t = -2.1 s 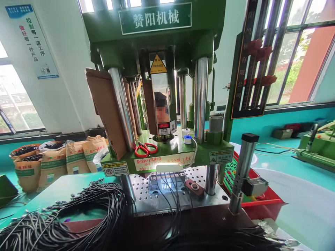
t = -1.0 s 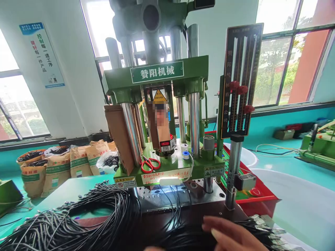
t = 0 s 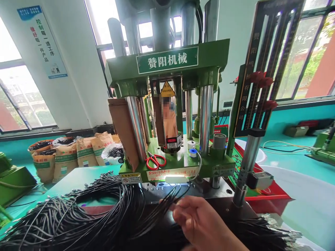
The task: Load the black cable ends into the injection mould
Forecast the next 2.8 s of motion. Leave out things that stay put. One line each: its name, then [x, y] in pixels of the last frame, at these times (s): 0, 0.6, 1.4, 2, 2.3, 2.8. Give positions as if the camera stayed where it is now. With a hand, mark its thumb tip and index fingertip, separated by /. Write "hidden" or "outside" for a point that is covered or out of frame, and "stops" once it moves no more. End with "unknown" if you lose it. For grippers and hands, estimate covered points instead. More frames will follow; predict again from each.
left hand: [188, 232]/[194, 216] outside/[151, 219] [153, 243]/[154, 236] [153, 242]/[155, 238] [151, 241]/[154, 236] [151, 233]/[155, 233]
right hand: [181, 205]/[181, 204] [233, 245]/[219, 215] [176, 228]/[177, 235] [173, 237]/[171, 228] [173, 228]/[172, 229] [175, 240]/[174, 227]

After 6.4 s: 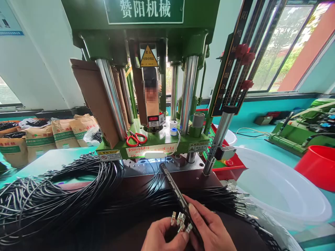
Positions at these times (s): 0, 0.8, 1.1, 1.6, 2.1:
long dark metal jig bar: [180, 199] [180, 200] [178, 202] [177, 204] [180, 208]
right hand: [188, 205]/[180, 197] [191, 208]/[182, 201] [189, 210]/[180, 202] [190, 213]/[181, 202] [193, 215]/[183, 206]

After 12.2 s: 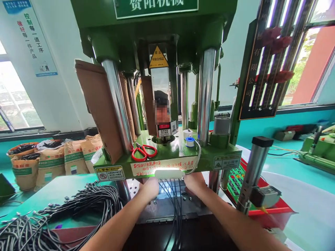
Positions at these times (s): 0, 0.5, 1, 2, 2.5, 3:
right hand: [179, 171]/[180, 170] [181, 186]/[177, 181] [181, 184]/[177, 183] [170, 181]/[168, 182] [167, 181]/[166, 180] [167, 180]/[168, 179]

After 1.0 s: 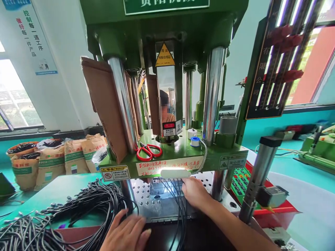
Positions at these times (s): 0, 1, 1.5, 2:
right hand: [185, 183]/[181, 182] [175, 180]/[172, 181] [171, 181]/[170, 179] [171, 179]/[172, 178]

